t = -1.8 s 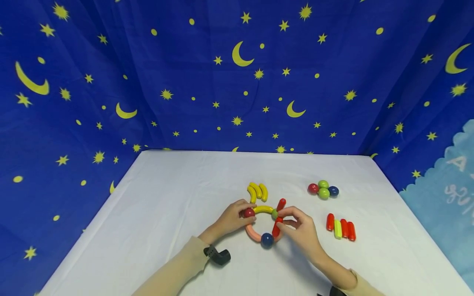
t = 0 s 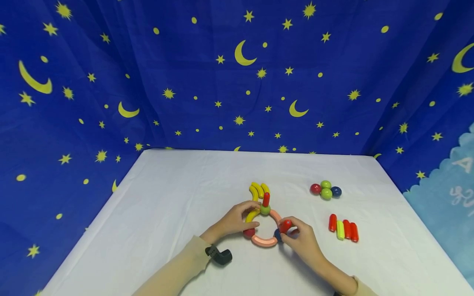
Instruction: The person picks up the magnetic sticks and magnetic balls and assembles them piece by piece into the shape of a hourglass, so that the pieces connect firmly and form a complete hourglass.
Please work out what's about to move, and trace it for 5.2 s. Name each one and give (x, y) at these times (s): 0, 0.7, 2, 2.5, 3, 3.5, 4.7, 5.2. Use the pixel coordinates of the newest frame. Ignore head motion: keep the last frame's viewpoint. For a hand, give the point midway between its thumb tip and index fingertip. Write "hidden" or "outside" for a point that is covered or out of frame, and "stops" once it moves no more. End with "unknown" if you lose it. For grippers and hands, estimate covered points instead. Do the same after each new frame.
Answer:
red magnetic stick: (266, 200) (256, 207) (256, 220) stops
red magnetic stick: (284, 226) (291, 215) (274, 200) stops
red magnetic stick: (354, 232) (354, 232) (354, 232) (354, 232) (356, 232) (357, 232) (295, 221) (291, 227)
right hand: (279, 230) (284, 216) (272, 203) (306, 206) (347, 216) (356, 226) (293, 217) (287, 223)

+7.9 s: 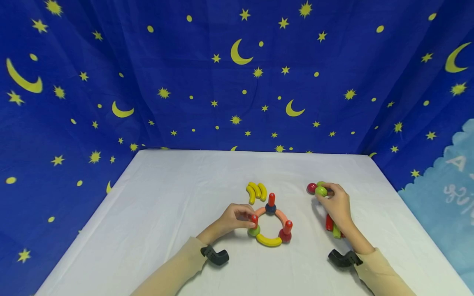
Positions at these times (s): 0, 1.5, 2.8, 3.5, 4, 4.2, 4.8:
red magnetic stick: (254, 221) (254, 221) (264, 220) (270, 227) stops
red magnetic stick: (272, 200) (272, 200) (272, 200) (257, 204) (256, 205) (256, 205) (263, 210)
red magnetic stick: (287, 228) (287, 228) (279, 223) (282, 216) stops
green magnetic ball: (321, 192) (287, 217) (273, 213) stops
left hand: (254, 223) (255, 222) (263, 221) (264, 227) (254, 208) (255, 205) (262, 211)
right hand: (317, 190) (280, 219) (274, 218) (278, 214) stops

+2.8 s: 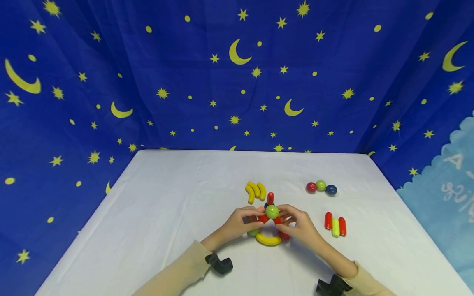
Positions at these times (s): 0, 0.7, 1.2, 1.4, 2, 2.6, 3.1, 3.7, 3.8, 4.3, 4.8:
red magnetic stick: (263, 220) (269, 226) stops
red magnetic stick: (270, 198) (256, 203) (255, 204) (256, 205) (262, 210) stops
left hand: (262, 220) (264, 226) (253, 208) (255, 205) (261, 211) (262, 212) (258, 212) stops
right hand: (273, 217) (277, 213) (277, 213) (277, 212) (276, 213) (275, 213) (288, 205) (340, 211) (343, 214) (343, 220) (344, 222)

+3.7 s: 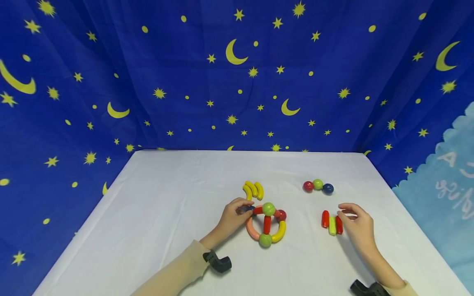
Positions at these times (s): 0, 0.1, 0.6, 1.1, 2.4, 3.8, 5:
red magnetic stick: (339, 225) (339, 225) (339, 225) (340, 225) (287, 189) (263, 196) (263, 196)
right hand: (336, 210) (340, 213) (339, 218) (340, 221) (287, 184) (288, 192) (328, 219)

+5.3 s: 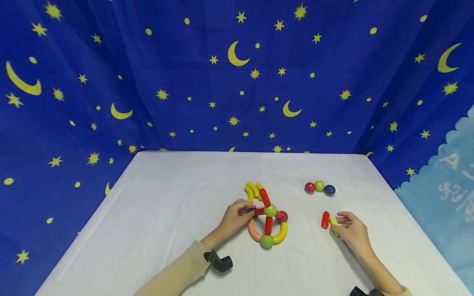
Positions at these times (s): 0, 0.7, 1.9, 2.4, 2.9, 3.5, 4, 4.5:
lime green magnetic stick: (335, 226) (324, 207) (277, 196) stops
dark blue magnetic ball: (330, 191) (330, 191) (330, 191) (330, 191) (330, 190) (330, 188) (331, 187) (316, 178)
right hand: (333, 221) (323, 200) (276, 191) (279, 188) (309, 170) (324, 181) (326, 184) (312, 174)

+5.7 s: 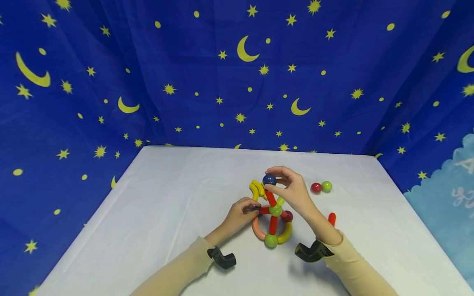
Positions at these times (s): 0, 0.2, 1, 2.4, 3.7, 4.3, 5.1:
dark blue magnetic ball: (270, 181) (268, 182) (266, 183) (266, 184) (266, 184) (266, 184) (260, 191)
green magnetic ball: (327, 187) (327, 187) (327, 187) (326, 186) (305, 173) (292, 183) (287, 185)
left hand: (258, 210) (259, 210) (260, 197) (262, 187) stops
right hand: (266, 179) (263, 180) (266, 178) (323, 181) (301, 171) (288, 181) (284, 183)

